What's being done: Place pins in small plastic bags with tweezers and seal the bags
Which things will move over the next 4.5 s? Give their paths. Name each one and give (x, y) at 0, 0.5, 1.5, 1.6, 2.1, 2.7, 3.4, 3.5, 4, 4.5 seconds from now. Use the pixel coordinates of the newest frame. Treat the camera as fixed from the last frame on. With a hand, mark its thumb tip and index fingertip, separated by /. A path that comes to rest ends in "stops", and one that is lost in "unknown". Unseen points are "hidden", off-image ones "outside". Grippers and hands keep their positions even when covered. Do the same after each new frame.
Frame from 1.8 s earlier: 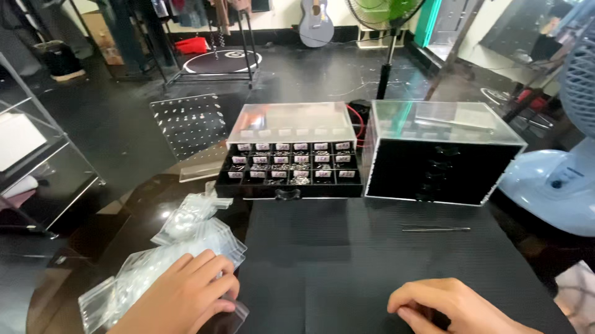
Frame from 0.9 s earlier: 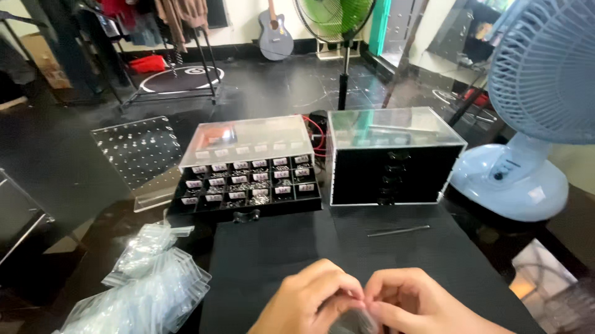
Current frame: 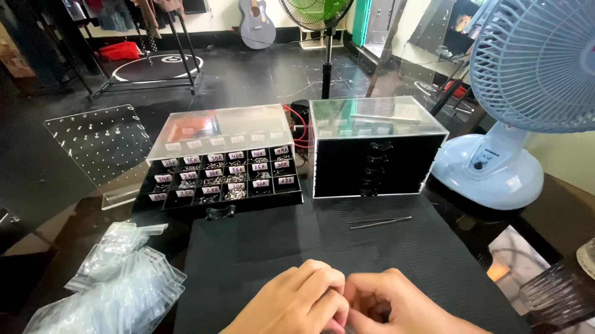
metal tweezers: (381, 223) (381, 223) (382, 220) (381, 221) (364, 190) (261, 177) (258, 172) (258, 172) (323, 211) (353, 210)
small clear zip bag: hidden hidden (318, 273) (319, 267) (314, 254) (312, 257) (306, 254) (304, 250) (295, 241) (298, 249)
tiny metal pin: hidden hidden hidden hidden hidden hidden hidden (233, 182) (296, 220) hidden
left hand: (336, 305)/(331, 316) (355, 310)/(343, 318) (331, 283)/(326, 256) (330, 279)/(324, 252) (326, 271)/(321, 238) (325, 276)/(319, 241) (319, 269)/(311, 233) (318, 266)/(305, 233) (311, 252)/(298, 229) (320, 255)/(299, 239)
right hand: (334, 314)/(349, 324) (339, 319)/(351, 328) (391, 219)/(390, 215) (390, 219)/(388, 216) (388, 196)/(373, 189) (279, 176)/(278, 177) (277, 168)/(277, 174) (279, 167)/(281, 174) (342, 209)/(339, 211) (366, 219)/(362, 213)

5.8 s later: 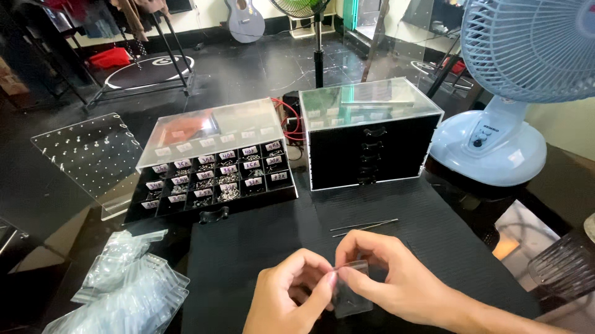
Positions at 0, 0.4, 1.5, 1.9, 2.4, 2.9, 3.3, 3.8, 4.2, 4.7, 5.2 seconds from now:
small clear zip bag: (351, 291) (346, 290) (335, 289) (331, 297) (345, 294) (476, 212) (491, 219) (490, 221) (488, 224) (486, 229) (486, 229)
small clear zip bag: hidden hidden hidden hidden hidden hidden hidden hidden outside outside (336, 307)
tiny metal pin: hidden hidden (335, 306) (331, 316) (346, 310) hidden hidden hidden hidden hidden hidden
left hand: (335, 276)/(333, 282) (330, 274)/(329, 280) (326, 271)/(326, 278) (329, 274)/(327, 282) (331, 269)/(332, 277) (323, 273)/(331, 272) (330, 284)/(334, 288) (130, 302)/(140, 305) outside outside (332, 286)/(335, 268)
right hand: (342, 269)/(341, 277) (338, 268)/(339, 275) (344, 265)/(346, 270) (338, 270)/(341, 276) (346, 266)/(350, 271) (463, 190)/(458, 197) (484, 210)/(496, 205) (435, 236)/(453, 233) (399, 271)/(407, 272) (350, 288)/(350, 292) (344, 284)/(350, 305)

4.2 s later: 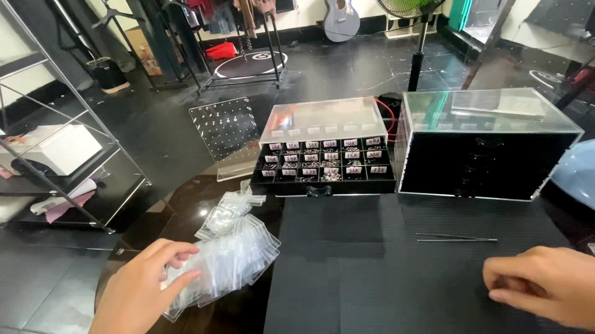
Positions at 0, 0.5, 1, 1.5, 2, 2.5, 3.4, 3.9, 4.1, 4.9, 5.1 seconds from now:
metal tweezers: (456, 238) (456, 238) (456, 238) (456, 238) (456, 238) (456, 238) (456, 238) (449, 237) (452, 237) (369, 161) (364, 163)
small clear zip bag: (181, 276) (327, 301) (432, 296) (426, 306) (424, 315) (429, 302) (435, 287) (402, 246) (396, 239) (396, 248) (397, 251)
left hand: (198, 273)/(196, 258) (328, 294)/(322, 295) (433, 275)/(438, 260) (426, 279)/(428, 287) (436, 285)/(412, 294) (465, 331)/(444, 282) (449, 295)/(440, 270) (417, 257)/(408, 235) (410, 250)/(402, 232) (410, 257)/(400, 236) (412, 259)/(400, 239)
right hand: (491, 293)/(501, 297) (444, 286)/(442, 290) (441, 278)/(445, 300) (435, 294)/(439, 307) (435, 289)/(446, 304) (430, 295)/(443, 304) (438, 281)/(441, 282) (471, 241)/(464, 237) (465, 240)/(458, 236) (382, 155)/(382, 159) (373, 157)/(374, 162)

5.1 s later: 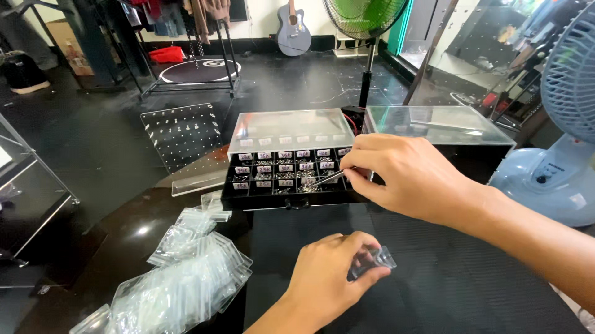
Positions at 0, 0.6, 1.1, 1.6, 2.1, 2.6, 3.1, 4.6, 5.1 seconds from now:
metal tweezers: (337, 176) (337, 174) (334, 174) (328, 177) (329, 175) (331, 174) (397, 210) (428, 232) (428, 232)
small clear zip bag: (372, 263) (368, 256) (369, 258) (369, 260) (368, 257) (368, 256) (364, 251) (408, 287) (414, 291)
tiny metal pin: hidden hidden hidden hidden hidden (309, 182) (372, 215) (411, 297) (416, 301)
left hand: (387, 270)/(374, 251) (382, 263)/(369, 245) (381, 266)/(370, 247) (383, 268)/(370, 248) (381, 266)/(368, 246) (381, 264)/(368, 246) (379, 258)/(362, 242) (398, 270)/(393, 278) (400, 276)/(399, 278)
right hand: (350, 171)/(350, 175) (353, 169)/(356, 175) (349, 170)/(352, 176) (346, 170)/(349, 178) (350, 167)/(354, 178) (351, 168)/(353, 176) (420, 211)/(414, 217) (407, 268)/(404, 268) (407, 273)/(413, 281)

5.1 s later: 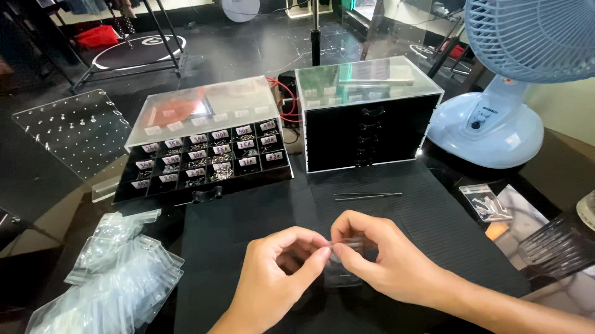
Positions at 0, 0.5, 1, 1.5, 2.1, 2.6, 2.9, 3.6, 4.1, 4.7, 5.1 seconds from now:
small clear zip bag: (343, 264) (331, 260) (329, 264) (328, 267) (376, 253) (477, 201) (466, 191) (469, 193) (473, 196) stops
small clear zip bag: hidden hidden hidden hidden hidden hidden hidden (44, 321) (307, 300) (320, 306) (324, 279)
tiny metal pin: (345, 275) (334, 270) (332, 275) (330, 279) hidden hidden hidden hidden hidden hidden hidden
left hand: (328, 252)/(329, 254) (320, 247)/(321, 251) (324, 251)/(321, 260) (326, 250)/(325, 252) (323, 250)/(332, 237) (308, 281)/(301, 282) (113, 295)/(125, 295) (72, 304)/(57, 299) (341, 291)/(320, 277) (350, 291)/(316, 285) (340, 290)/(315, 269)
right hand: (336, 247)/(341, 255) (336, 242)/(340, 250) (338, 244)/(340, 251) (337, 242)/(341, 250) (372, 229)/(377, 234) (464, 193)/(470, 191) (455, 190)/(456, 175) (419, 219)/(417, 219) (324, 272)/(332, 290) (346, 281)/(343, 292) (328, 271)/(340, 276)

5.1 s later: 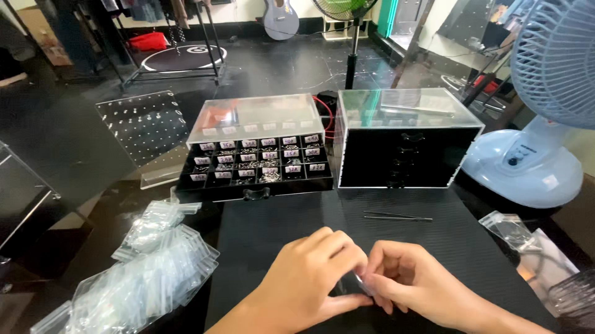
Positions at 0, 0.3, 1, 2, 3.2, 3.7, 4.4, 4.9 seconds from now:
metal tweezers: (398, 217) (398, 217) (393, 213) (283, 164) (381, 199) (400, 218) stops
small clear zip bag: (359, 286) (361, 294) (330, 242) (330, 244) (331, 243) (351, 278) (374, 271) (368, 276)
tiny metal pin: hidden hidden hidden (268, 174) hidden hidden (373, 277) (369, 282)
left hand: (375, 298)/(354, 274) (386, 306)/(361, 283) (352, 254)/(336, 225) (347, 255)/(333, 228) (353, 249)/(327, 206) (377, 281)/(348, 232) (359, 255)/(357, 261) (354, 257)/(354, 260)
right hand: (361, 280)/(372, 287) (364, 278)/(375, 287) (400, 218)/(399, 214) (300, 152)/(309, 159) (398, 203)/(396, 202) (359, 257)/(355, 260) (371, 252)/(372, 258) (371, 249)/(372, 257)

